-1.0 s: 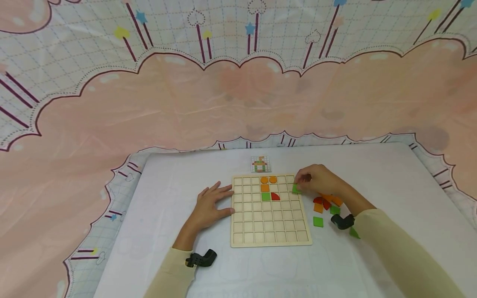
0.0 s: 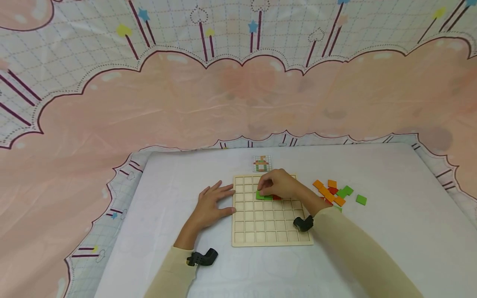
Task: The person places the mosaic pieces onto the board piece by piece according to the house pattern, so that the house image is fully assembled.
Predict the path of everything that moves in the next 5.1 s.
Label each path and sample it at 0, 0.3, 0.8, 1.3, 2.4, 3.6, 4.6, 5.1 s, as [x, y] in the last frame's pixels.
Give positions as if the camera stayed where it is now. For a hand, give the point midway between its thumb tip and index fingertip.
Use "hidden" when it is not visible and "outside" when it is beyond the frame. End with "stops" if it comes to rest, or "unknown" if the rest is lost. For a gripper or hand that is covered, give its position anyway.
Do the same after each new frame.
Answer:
red quarter-circle tile: [320, 200] [320, 200] [320, 200] [320, 200] [320, 200] [320, 200] [314, 197] [291, 187]
right hand: [254, 193] [252, 193] [252, 194] [252, 194] [263, 194] [314, 198] [310, 197] [286, 187]

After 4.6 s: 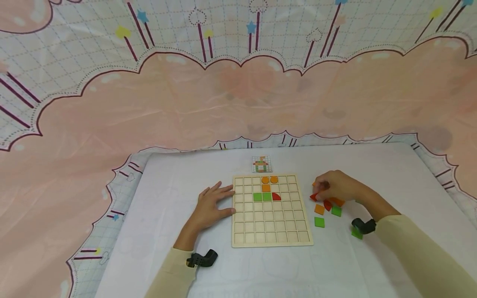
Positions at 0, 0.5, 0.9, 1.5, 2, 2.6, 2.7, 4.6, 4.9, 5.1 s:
red quarter-circle tile: [314, 197] [291, 188] [269, 190] [249, 197] stops
right hand: [310, 197] [286, 187] [264, 189] [244, 194] [243, 196] [244, 196] [244, 196] [323, 189] [328, 191] [327, 191]

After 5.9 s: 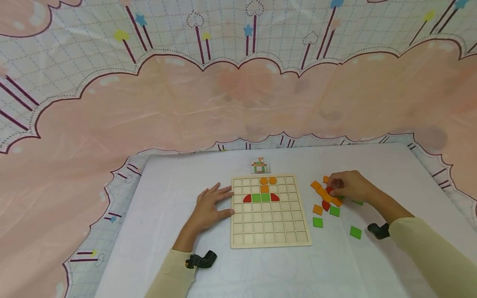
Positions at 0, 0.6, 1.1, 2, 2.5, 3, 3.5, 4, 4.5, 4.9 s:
red quarter-circle tile: [329, 190] [315, 191] [295, 202] [285, 205] stops
right hand: [322, 191] [308, 189] [288, 199] [279, 205] [279, 206] [281, 206] [296, 191] [309, 186] stops

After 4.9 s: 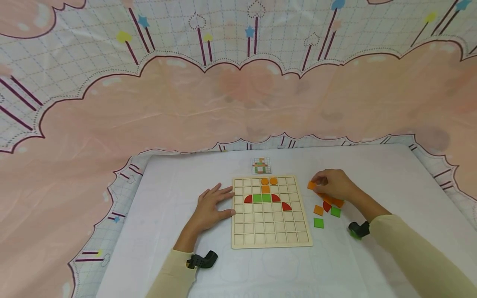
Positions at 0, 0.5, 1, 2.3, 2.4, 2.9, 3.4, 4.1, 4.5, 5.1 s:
orange square tile: [312, 185] [307, 187] [287, 195] [280, 210] stops
orange square tile: [329, 180] [329, 180] [329, 180] [329, 180] [329, 180] [329, 180] [329, 180] [329, 180] [329, 179] [318, 182]
right hand: [308, 186] [302, 184] [284, 192] [275, 208] [275, 208] [275, 205] [285, 203] [320, 178] [324, 181] [312, 183]

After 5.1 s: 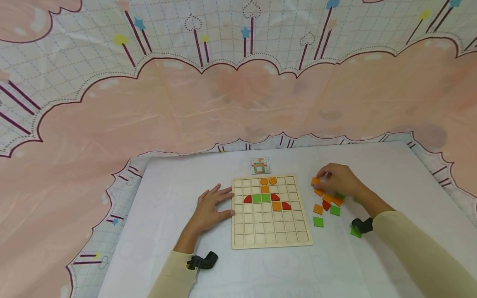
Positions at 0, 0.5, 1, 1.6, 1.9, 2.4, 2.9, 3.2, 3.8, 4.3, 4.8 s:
orange square tile: [315, 182] [287, 192] [269, 204] stops
orange square tile: [319, 192] [319, 192] [319, 192] [319, 192] [319, 192] [319, 192] [319, 192] [319, 192] [311, 191] [285, 198] [265, 204]
right hand: [309, 183] [281, 193] [262, 206] [261, 208] [261, 209] [282, 196] [309, 193] [312, 193] [304, 193] [278, 200] [259, 205]

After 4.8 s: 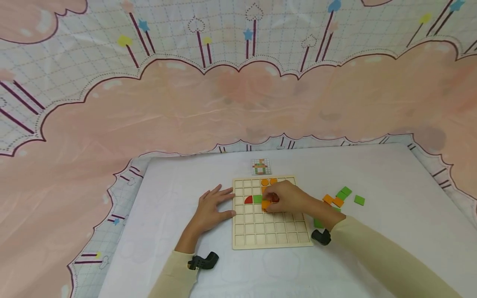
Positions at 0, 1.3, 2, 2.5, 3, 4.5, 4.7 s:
orange square tile: [328, 199] [328, 199] hidden hidden [329, 199] [267, 199] [258, 201]
right hand: [260, 206] [255, 206] [297, 197] [315, 198] [320, 200] [260, 198] [252, 198]

